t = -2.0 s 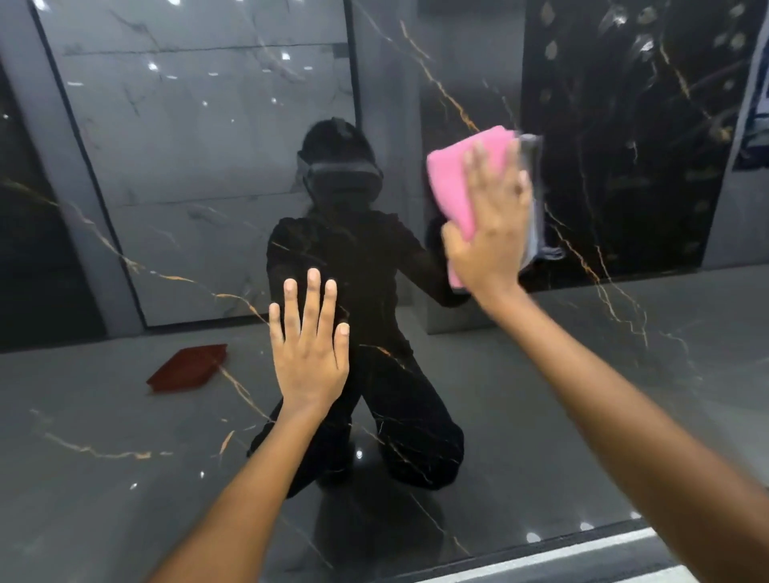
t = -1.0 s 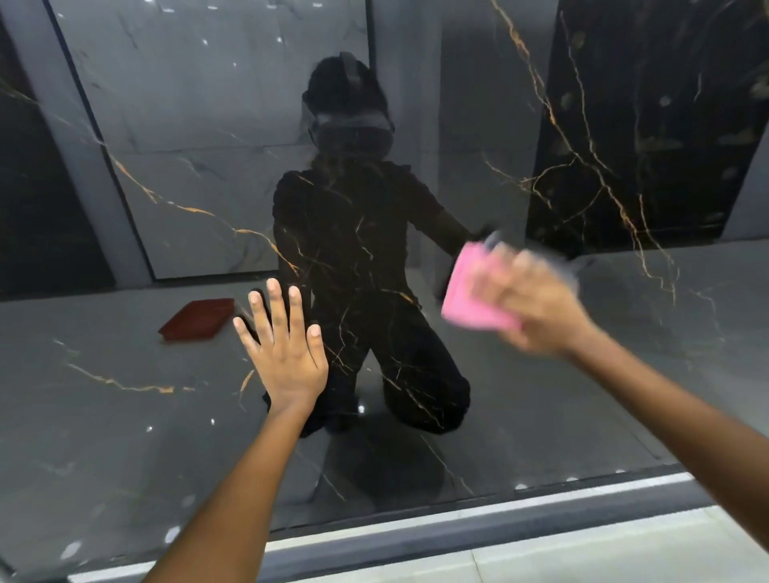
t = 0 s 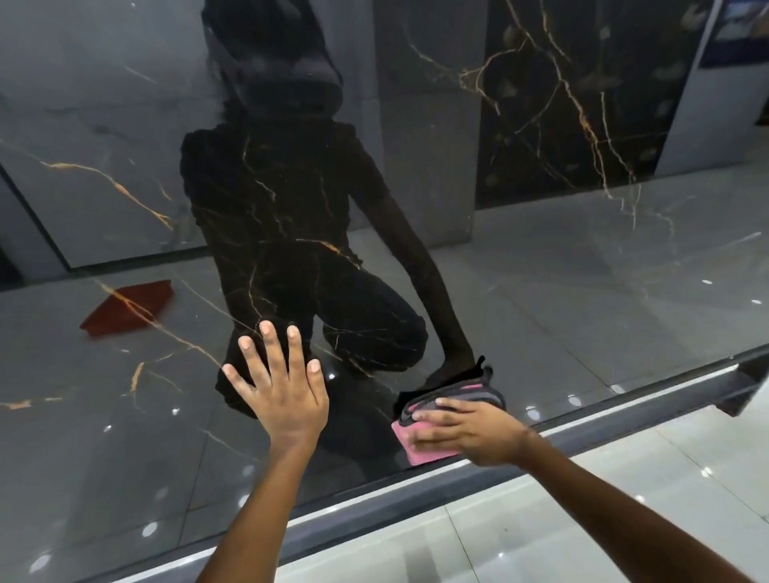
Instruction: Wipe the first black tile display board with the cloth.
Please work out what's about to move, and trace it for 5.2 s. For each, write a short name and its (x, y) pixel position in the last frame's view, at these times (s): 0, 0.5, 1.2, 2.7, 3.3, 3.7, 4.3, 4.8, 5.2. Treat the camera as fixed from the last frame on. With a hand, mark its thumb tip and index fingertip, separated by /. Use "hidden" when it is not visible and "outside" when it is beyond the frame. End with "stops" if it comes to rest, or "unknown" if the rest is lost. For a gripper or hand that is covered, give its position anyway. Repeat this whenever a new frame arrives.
pink and grey cleaning cloth: (445, 423) (425, 396) (432, 369) (460, 406) (593, 213) (506, 196) (652, 2) outside outside
left hand: (306, 358)/(277, 325) (309, 352)/(282, 319) (351, 376)/(324, 346) (372, 405)/(343, 375) (367, 150)/(327, 79) (367, 150)/(322, 75) outside outside outside
right hand: (452, 428)/(404, 427) (433, 388)/(390, 385) (427, 385)/(411, 348) (455, 385)/(502, 364) (589, 209)/(636, 155) (521, 203)/(526, 124) outside outside outside

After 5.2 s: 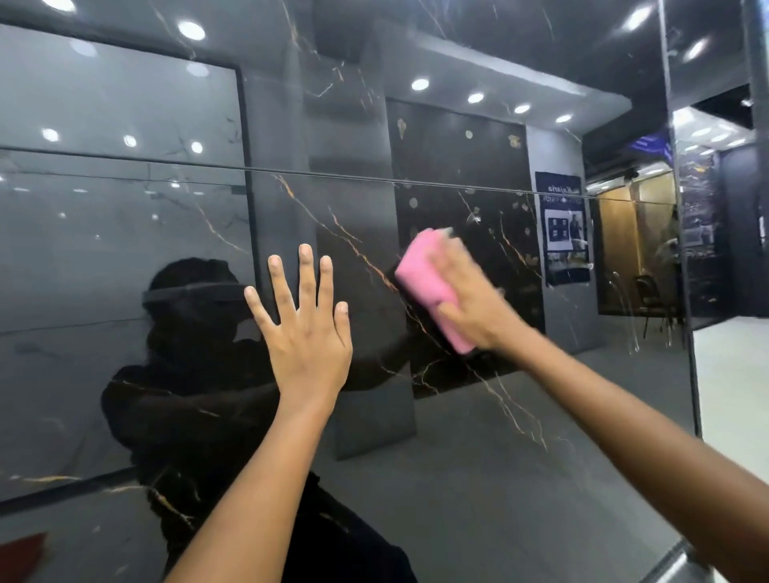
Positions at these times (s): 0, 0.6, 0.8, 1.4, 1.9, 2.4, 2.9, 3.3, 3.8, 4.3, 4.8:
pink and grey cleaning cloth: (440, 286) (512, 221) (525, 257) (484, 400) (482, 365) (518, 368) (579, 378) (521, 420) (533, 530) outside outside
left hand: (337, 299)/(316, 252) (332, 308)/(308, 261) (344, 294)/(314, 261) (400, 322)/(376, 287) (401, 321)/(378, 287) (437, 429)/(413, 399) (445, 487)/(427, 453) (445, 485)/(435, 452) (448, 556)/(432, 519) (452, 566)/(439, 525) (476, 571)/(465, 529)
right hand: (440, 299)/(436, 248) (505, 219)/(524, 196) (518, 251)/(549, 241) (485, 423)/(459, 387) (486, 408)/(467, 372) (512, 387)/(505, 348) (554, 415)/(559, 374) (513, 436)/(505, 402) (526, 534)/(504, 527) outside outside

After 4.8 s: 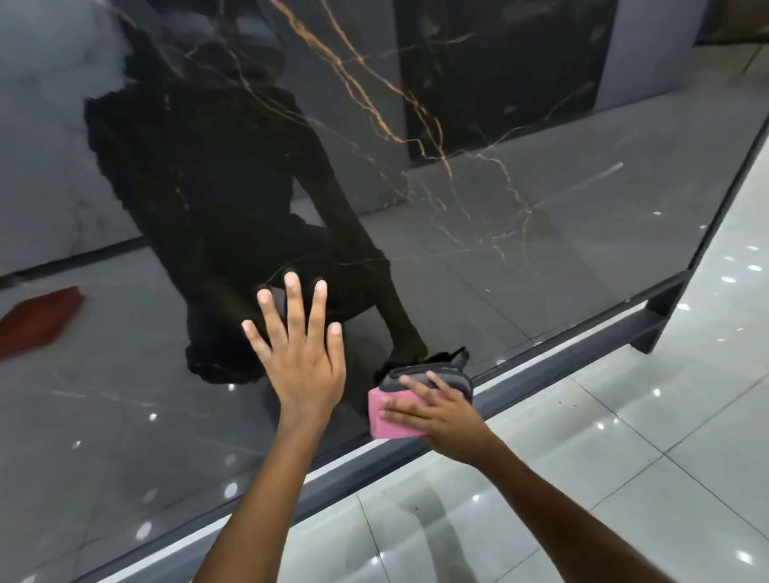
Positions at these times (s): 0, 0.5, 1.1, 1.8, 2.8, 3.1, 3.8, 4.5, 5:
pink and grey cleaning cloth: (416, 402) (405, 410) (453, 341) (591, 3) outside outside outside outside outside
left hand: (328, 319)/(307, 276) (332, 320)/(310, 285) (339, 323)/(317, 292) outside outside outside outside outside outside
right hand: (423, 417)/(376, 410) (399, 389)/(443, 364) (449, 322)/(486, 291) (563, 5)/outside outside outside outside outside outside

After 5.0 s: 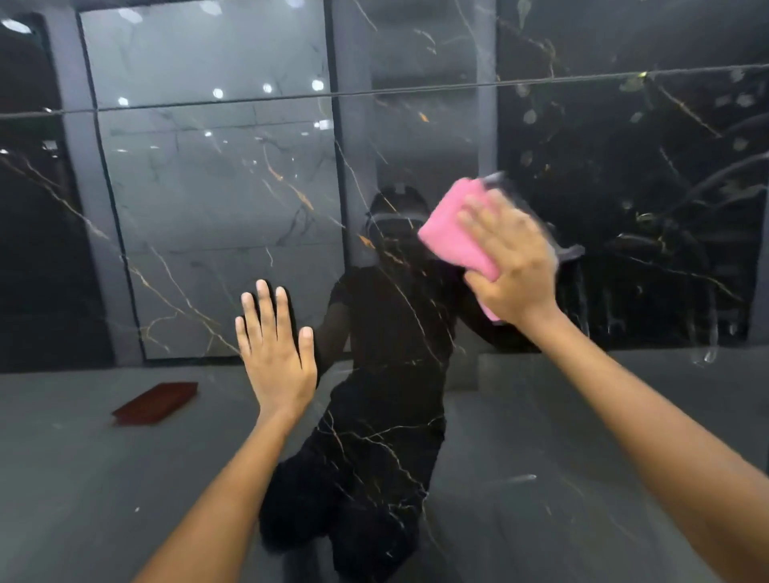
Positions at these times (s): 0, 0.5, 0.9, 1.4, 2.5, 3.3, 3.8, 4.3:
pink and grey cleaning cloth: (483, 240) (435, 251) (412, 442) (455, 518) outside (498, 467) outside outside
left hand: (301, 327)/(273, 288) (300, 330)/(273, 292) (296, 386)/(279, 349) (298, 389)/(280, 351) (338, 497)/(327, 453) (349, 509)/(335, 475) (349, 513)/(343, 475) (396, 540)/(399, 502)
right hand: (477, 259)/(463, 207) (412, 280)/(395, 229) (423, 428)/(381, 407) (460, 536)/(413, 506) outside/(382, 582) (461, 477)/(490, 444) outside/(369, 570) (565, 578)/(619, 582)

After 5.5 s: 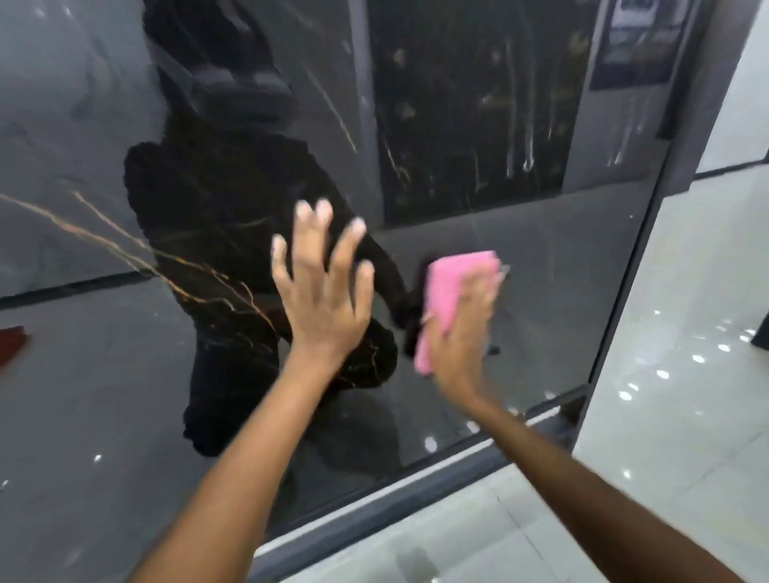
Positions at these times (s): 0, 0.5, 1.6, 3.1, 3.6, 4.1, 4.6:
pink and grey cleaning cloth: (459, 307) (471, 204) (427, 108) outside (375, 28) (401, 75) outside
left hand: (349, 243)/(334, 199) (308, 164)/(260, 99) (304, 70)/outside outside outside outside outside
right hand: (425, 324)/(455, 278) (459, 199)/(501, 143) (429, 148)/(412, 67) outside (380, 91)/outside (395, 131)/(356, 30) (523, 34)/outside

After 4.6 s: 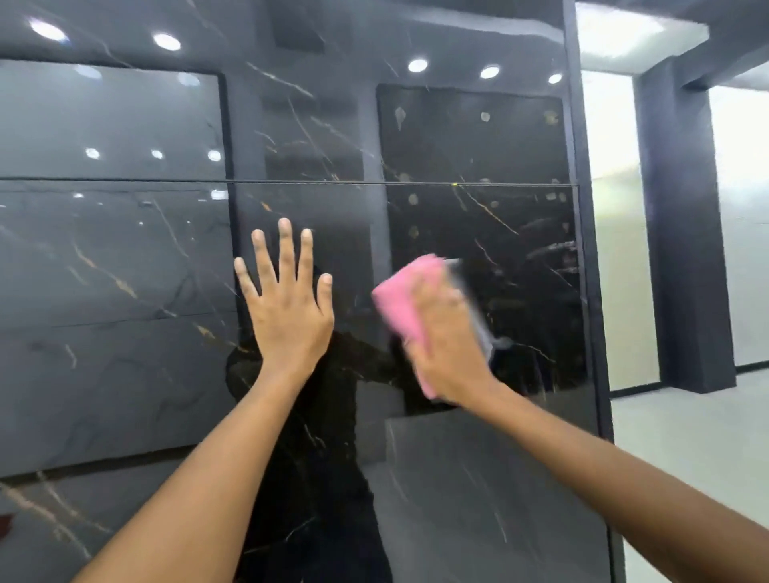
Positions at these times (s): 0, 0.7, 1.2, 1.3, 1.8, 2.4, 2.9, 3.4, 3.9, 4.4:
pink and grey cleaning cloth: (429, 320) (448, 248) (451, 414) (480, 318) (451, 524) (476, 517) (446, 567) outside outside outside
left hand: (321, 274)/(298, 230) (315, 286)/(300, 245) (328, 411)/(307, 369) (329, 436)/(308, 393) outside/(316, 536) outside/(317, 570) outside/(317, 566) outside outside outside
right hand: (416, 350)/(408, 299) (441, 270)/(419, 221) (457, 414)/(421, 386) (468, 330)/(464, 276) (460, 508)/(421, 487) (461, 529)/(458, 484) outside/(408, 563) outside outside outside

